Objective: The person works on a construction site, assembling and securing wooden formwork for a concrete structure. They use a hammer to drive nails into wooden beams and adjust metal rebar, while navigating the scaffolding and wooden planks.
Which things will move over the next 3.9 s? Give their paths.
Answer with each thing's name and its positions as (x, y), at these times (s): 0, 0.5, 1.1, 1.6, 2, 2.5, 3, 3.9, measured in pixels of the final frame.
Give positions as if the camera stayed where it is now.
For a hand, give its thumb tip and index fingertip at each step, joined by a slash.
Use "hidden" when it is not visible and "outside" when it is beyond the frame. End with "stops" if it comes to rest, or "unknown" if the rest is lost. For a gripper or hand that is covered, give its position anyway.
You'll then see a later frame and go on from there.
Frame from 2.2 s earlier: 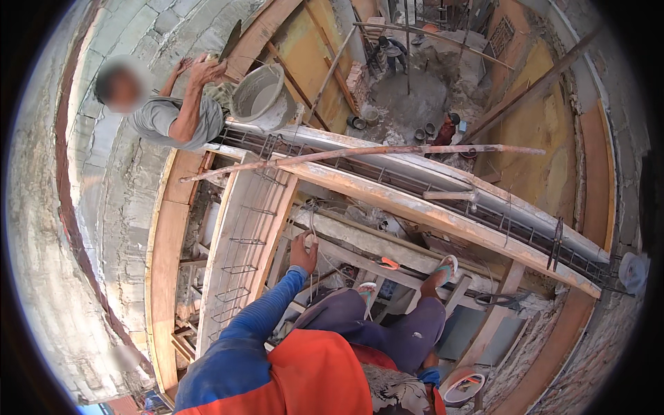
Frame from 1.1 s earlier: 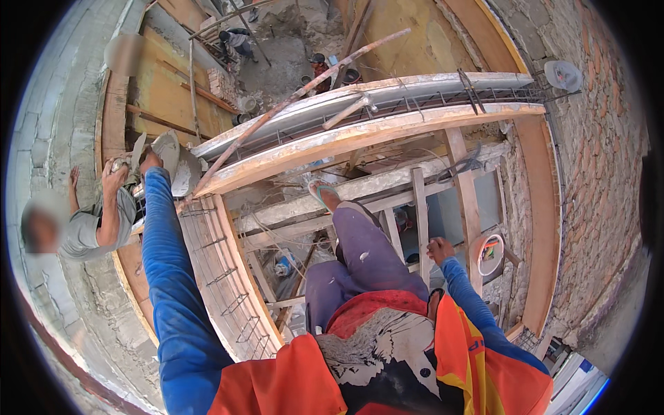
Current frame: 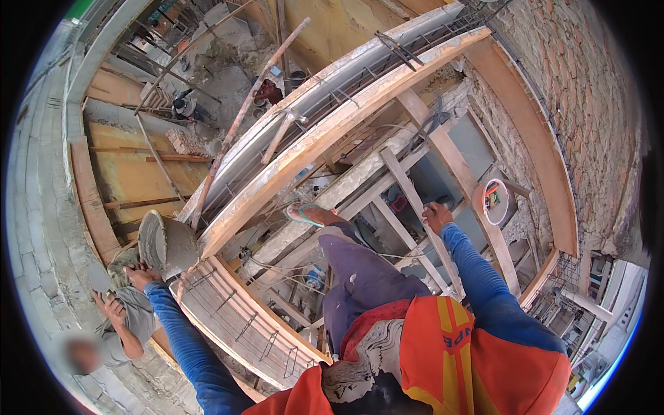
grey cement bucket: (168, 245) (200, 220) (429, 85) (476, 89) (485, 161) (514, 134) (516, 36) outside
left hand: (124, 269)/(133, 268) (142, 243)/(157, 258) (369, 121)/(371, 124) (351, 84)/(341, 65) (355, 98)/(341, 78) (353, 95)/(338, 81) (349, 100)/(335, 88) (448, 9)/(442, 8)
right hand: (426, 209)/(424, 211) (336, 205)/(326, 201) (418, 99)/(400, 98) (501, 132)/(490, 134) (507, 195)/(498, 199) (539, 180)/(530, 185) (526, 65)/(518, 74) (481, 4)/(479, 8)

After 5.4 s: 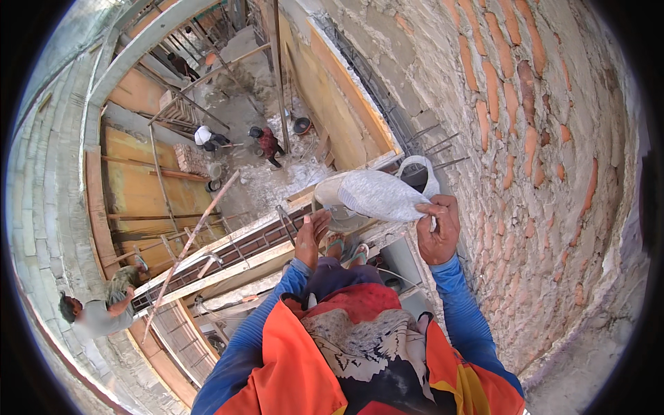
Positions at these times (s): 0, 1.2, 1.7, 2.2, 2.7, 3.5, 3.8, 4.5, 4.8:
grey cement bucket: (338, 205) (358, 194) (403, 178) (406, 171) stops
white baseball cap: (386, 194) (265, 318) (267, 323) (249, 304) (278, 254) (370, 255) (430, 260) (462, 237) (458, 237)
left hand: (306, 218)/(318, 211) (235, 328)/(231, 330) (251, 334)/(251, 335) (247, 323)/(251, 326) (268, 273)/(270, 270) (329, 263)/(334, 269) (278, 277)/(278, 280) (259, 326)/(256, 327) (255, 327)/(252, 330)
right hand: (425, 216)/(421, 206) (367, 182)/(372, 182) (411, 169)/(414, 169) (404, 182)/(406, 177) (334, 259)/(326, 232) (394, 277)/(396, 261) (434, 284)/(439, 274) (461, 260)/(464, 249) (450, 252)/(455, 239)

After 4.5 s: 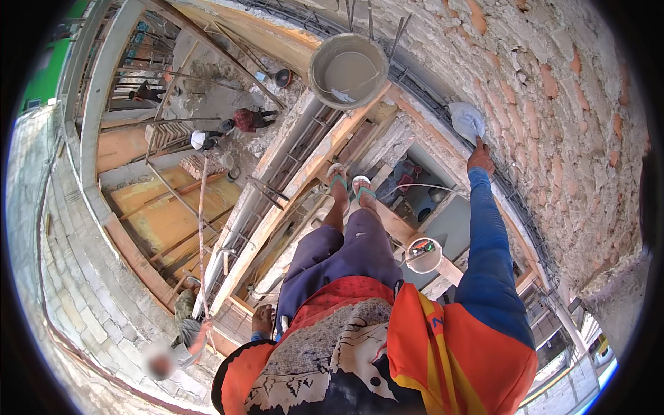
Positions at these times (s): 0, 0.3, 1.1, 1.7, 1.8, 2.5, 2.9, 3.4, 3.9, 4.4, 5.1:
left hand: (270, 305)/(270, 306) (270, 306)/(271, 308) (302, 310)/(304, 309) (343, 360)/(345, 360) (338, 368)/(341, 369) (334, 335)/(338, 334) (296, 330)/(301, 328) (307, 345)/(312, 342) (305, 357)/(309, 355) (244, 344)/(247, 343) (205, 298)/(199, 298)
right hand: (479, 152)/(478, 137) (464, 146)/(464, 127) (466, 144)/(478, 128) (408, 132)/(407, 114) (398, 140)/(396, 123) (330, 156)/(326, 146) (220, 261)/(212, 256) (218, 269)/(211, 258) (221, 260)/(215, 251) (225, 258)/(220, 248) (239, 321)/(239, 310)

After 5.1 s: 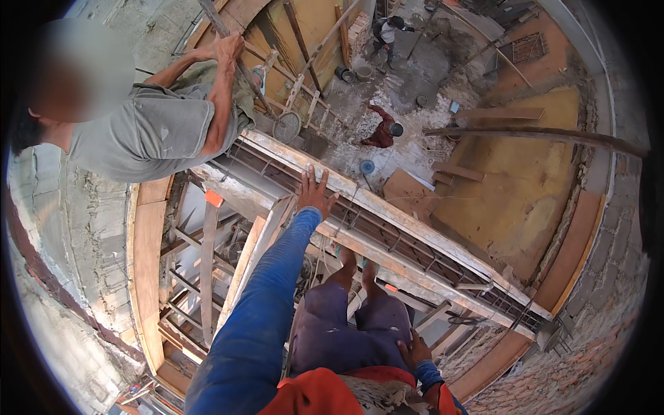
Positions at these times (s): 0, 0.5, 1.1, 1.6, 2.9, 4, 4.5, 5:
left hand: (337, 194)/(325, 169) (338, 196)/(327, 169) (324, 190)/(314, 169) (283, 252)/(276, 241) (284, 348)/(286, 346) (290, 348)/(292, 345) (272, 360)/(275, 357) (262, 374)/(262, 371)
right hand: (402, 342)/(414, 330) (383, 366)/(389, 351) (389, 360)/(394, 345) (387, 350)/(394, 334) (192, 21)/(206, 4) (306, 174)/(312, 164) (435, 185)/(429, 195) (398, 169)/(400, 181)

